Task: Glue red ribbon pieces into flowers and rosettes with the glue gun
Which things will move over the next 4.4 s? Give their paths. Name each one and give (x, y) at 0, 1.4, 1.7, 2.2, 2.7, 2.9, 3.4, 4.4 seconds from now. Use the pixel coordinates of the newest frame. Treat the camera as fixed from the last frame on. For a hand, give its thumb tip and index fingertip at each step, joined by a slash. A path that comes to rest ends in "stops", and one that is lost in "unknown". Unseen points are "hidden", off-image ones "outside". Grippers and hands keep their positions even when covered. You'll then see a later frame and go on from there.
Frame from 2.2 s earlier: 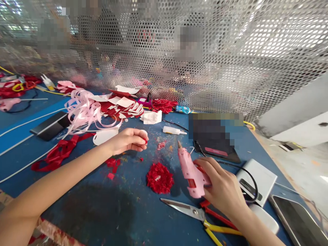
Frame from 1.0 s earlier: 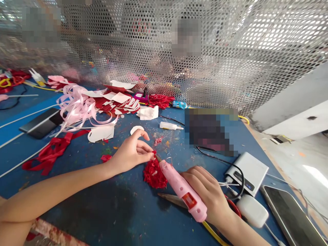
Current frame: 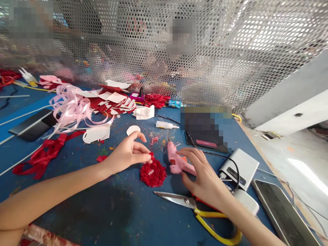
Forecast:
small red ribbon piece: (151, 156) (165, 178) (164, 179) (163, 180) (162, 183) (161, 183) hidden hidden
left hand: (152, 156)/(144, 143) (161, 184)/(156, 168) (160, 182)/(155, 168) (158, 183)/(154, 168) (156, 183)/(152, 173) (156, 182)/(152, 172) (137, 143)/(143, 138) (135, 133)/(137, 131)
right hand: (186, 168)/(178, 156) (170, 180)/(168, 184) (167, 180)/(167, 185) (167, 183)/(166, 188) (167, 185)/(167, 192) (166, 186)/(164, 189) (152, 218)/(147, 215) (142, 196)/(144, 197)

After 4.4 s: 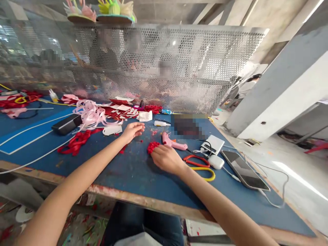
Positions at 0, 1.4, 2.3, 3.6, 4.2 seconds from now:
left hand: (143, 126)/(144, 127) (141, 139)/(147, 136) (151, 134)/(154, 133) (148, 142)/(149, 142) (160, 148)/(162, 148)
right hand: (153, 158)/(153, 162) (163, 147)/(160, 149) (162, 140)/(158, 140) (174, 136)/(161, 141) (158, 146)/(156, 148)

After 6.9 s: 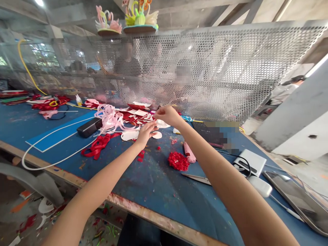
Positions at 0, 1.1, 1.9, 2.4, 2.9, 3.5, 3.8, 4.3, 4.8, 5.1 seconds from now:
pink hot glue gun: (190, 154) (190, 154) (190, 154) (190, 154) (190, 154) (193, 155) (197, 152) (191, 161) (188, 165) (188, 164)
small red ribbon piece: (154, 118) (153, 122) (150, 121) (150, 122) (155, 131) (167, 142) (167, 142) (169, 144) (172, 147) (172, 147)
left hand: (155, 123)/(157, 123) (153, 123)/(150, 123) (150, 120)/(150, 121) (150, 122)/(149, 122) (155, 127)/(154, 126) (167, 140)/(165, 141) (170, 142)/(165, 141) (170, 143)/(167, 142) (172, 147)/(170, 146) (172, 147)/(170, 146)
right hand: (153, 115)/(156, 118) (154, 124)/(154, 120) (150, 120)/(154, 118) (150, 123)/(152, 118) (174, 138)/(175, 129) (200, 163)/(193, 152) (203, 159)/(199, 151) (193, 162)/(192, 163) (189, 165)/(191, 166) (189, 164)/(192, 167)

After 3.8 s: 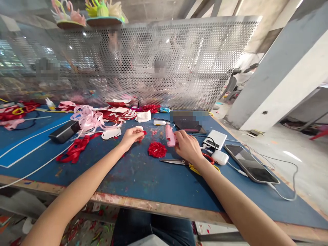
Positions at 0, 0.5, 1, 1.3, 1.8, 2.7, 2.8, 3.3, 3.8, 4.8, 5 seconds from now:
pink hot glue gun: (171, 137) (163, 146) (162, 149) (162, 149) (162, 148) (176, 140) stops
small red ribbon piece: (145, 133) (146, 134) (149, 137) (149, 137) (147, 134) (158, 146) (158, 146) (159, 144) (159, 146) stops
left hand: (146, 133)/(143, 132) (147, 134)/(144, 133) (149, 137)/(148, 136) (149, 137)/(148, 136) (148, 134)/(146, 134) (157, 148)/(156, 146) (157, 148)/(156, 146) (157, 148)/(156, 139) stops
right hand: (177, 143)/(174, 136) (167, 146)/(167, 147) (164, 149)/(167, 151) (164, 149)/(167, 151) (167, 148)/(169, 150) (160, 149)/(157, 148) (160, 149)/(158, 148) (162, 145)/(161, 147) (161, 146)/(160, 146) (161, 148)/(160, 150) (162, 149)/(160, 151)

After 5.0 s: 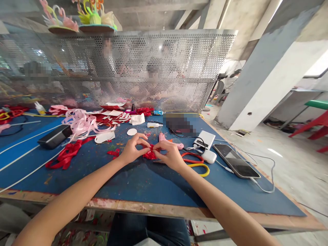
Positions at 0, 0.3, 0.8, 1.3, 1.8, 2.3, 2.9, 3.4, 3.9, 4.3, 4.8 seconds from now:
left hand: (150, 149)/(146, 140) (150, 149)/(147, 142) (150, 148)/(146, 141) (150, 149)/(147, 143) (148, 148)/(147, 142) (149, 149)/(148, 143) (149, 150)/(151, 148) (149, 151)/(153, 149) (149, 151)/(152, 149) (145, 145)/(147, 143) (139, 135)/(141, 134)
right hand: (154, 150)/(152, 151) (154, 150)/(152, 151) (154, 149)/(152, 150) (155, 150)/(153, 151) (155, 149)/(152, 150) (155, 150)/(153, 151) (155, 152)/(154, 153) (153, 153)/(154, 155) (154, 152)/(153, 154) (156, 149)/(152, 148) (160, 142)/(157, 141)

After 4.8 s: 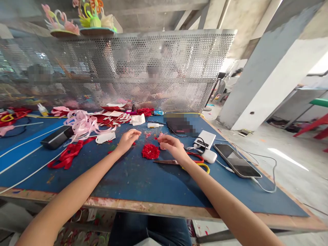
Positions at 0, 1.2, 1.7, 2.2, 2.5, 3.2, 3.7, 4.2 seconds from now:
small red ribbon piece: hidden hidden hidden hidden hidden (114, 150) (125, 143) (135, 136)
left hand: (139, 135)/(141, 134) (142, 144)/(143, 145) (133, 133)/(135, 133) (125, 132)/(122, 136) (120, 145)/(120, 143) (120, 148)/(120, 146) (128, 141)/(127, 142) (134, 132)/(134, 132)
right hand: (160, 142)/(157, 141) (167, 132)/(151, 144) (178, 127)/(167, 138) (168, 139)/(170, 139) (172, 141)/(169, 139) (169, 140)/(168, 139) (170, 145)/(167, 140) (169, 147)/(167, 142)

